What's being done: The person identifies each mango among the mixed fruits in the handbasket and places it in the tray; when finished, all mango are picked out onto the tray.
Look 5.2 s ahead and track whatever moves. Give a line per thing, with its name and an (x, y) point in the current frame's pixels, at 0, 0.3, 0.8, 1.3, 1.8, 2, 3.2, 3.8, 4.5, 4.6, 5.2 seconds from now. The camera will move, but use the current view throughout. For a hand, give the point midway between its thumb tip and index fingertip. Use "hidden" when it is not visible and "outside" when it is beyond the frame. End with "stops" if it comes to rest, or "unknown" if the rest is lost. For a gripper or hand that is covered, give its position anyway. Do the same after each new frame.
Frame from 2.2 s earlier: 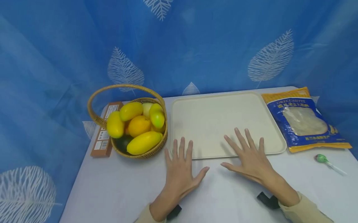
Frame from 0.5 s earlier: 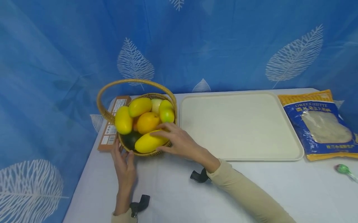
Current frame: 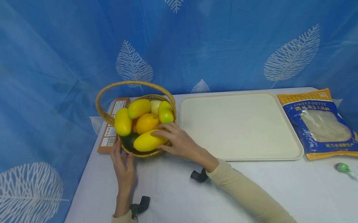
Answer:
yellow mango: (150, 141) (154, 125) (196, 91) (199, 108) stops
yellow mango with green tip: (166, 113) (166, 113) (166, 113) (166, 113) (166, 113) (166, 113) (166, 113) (164, 114) (165, 125) (165, 126) (170, 109)
right hand: (155, 141) (163, 128) (202, 94) (202, 105) (200, 108) (200, 108) (163, 123) (161, 122) (163, 128) (163, 130) (175, 117)

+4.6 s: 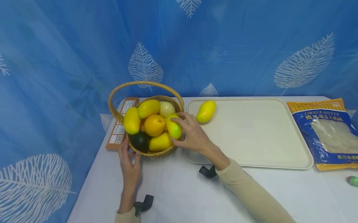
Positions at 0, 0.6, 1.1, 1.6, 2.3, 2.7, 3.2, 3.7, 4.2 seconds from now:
yellow mango with green tip: (174, 126) (180, 109) (223, 89) (228, 107) (228, 109) stops
right hand: (172, 130) (185, 117) (225, 93) (231, 108) (230, 111) (230, 111) (229, 106) (194, 118) (155, 118)

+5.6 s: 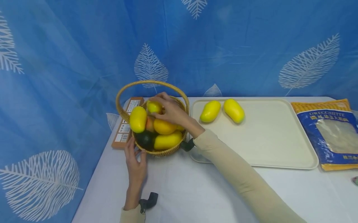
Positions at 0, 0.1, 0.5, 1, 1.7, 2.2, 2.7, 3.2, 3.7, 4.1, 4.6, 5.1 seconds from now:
yellow mango: (154, 107) (154, 106) (153, 102) (179, 120) (211, 135) stops
right hand: (151, 107) (151, 107) (154, 108) (183, 131) (214, 142) (214, 144) (213, 145) (198, 138) (161, 133) (143, 123) (134, 124) (134, 125)

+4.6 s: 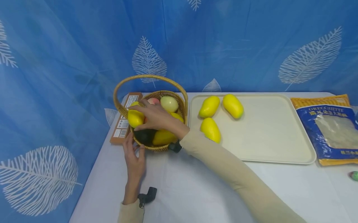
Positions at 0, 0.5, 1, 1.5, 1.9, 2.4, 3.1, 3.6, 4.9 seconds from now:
yellow mango: (136, 115) (135, 115) (139, 111) (156, 112) (183, 115) (219, 121) (230, 129) (231, 130) (236, 129)
right hand: (133, 119) (132, 121) (137, 117) (155, 120) (183, 126) (221, 130) (233, 136) (233, 137) (171, 144)

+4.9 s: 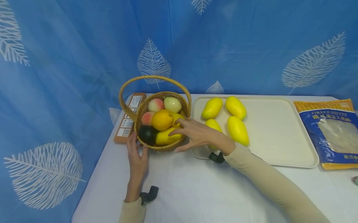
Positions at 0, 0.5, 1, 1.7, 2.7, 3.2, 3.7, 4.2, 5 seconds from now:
yellow mango: (168, 136) (168, 136) (168, 138) (173, 130) (186, 124) (234, 92) (260, 104) (260, 108) (260, 109)
right hand: (174, 145) (172, 147) (172, 150) (175, 142) (191, 130) (236, 102) (260, 106) (260, 110) (260, 105)

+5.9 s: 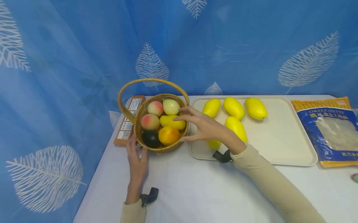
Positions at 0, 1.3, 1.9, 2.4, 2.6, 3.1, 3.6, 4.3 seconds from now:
yellow mango: (172, 123) (166, 121) (167, 121) (167, 118) (169, 120) (189, 112) (255, 114) (259, 130)
right hand: (179, 131) (165, 134) (164, 132) (163, 128) (167, 129) (191, 127) (250, 124) (256, 137)

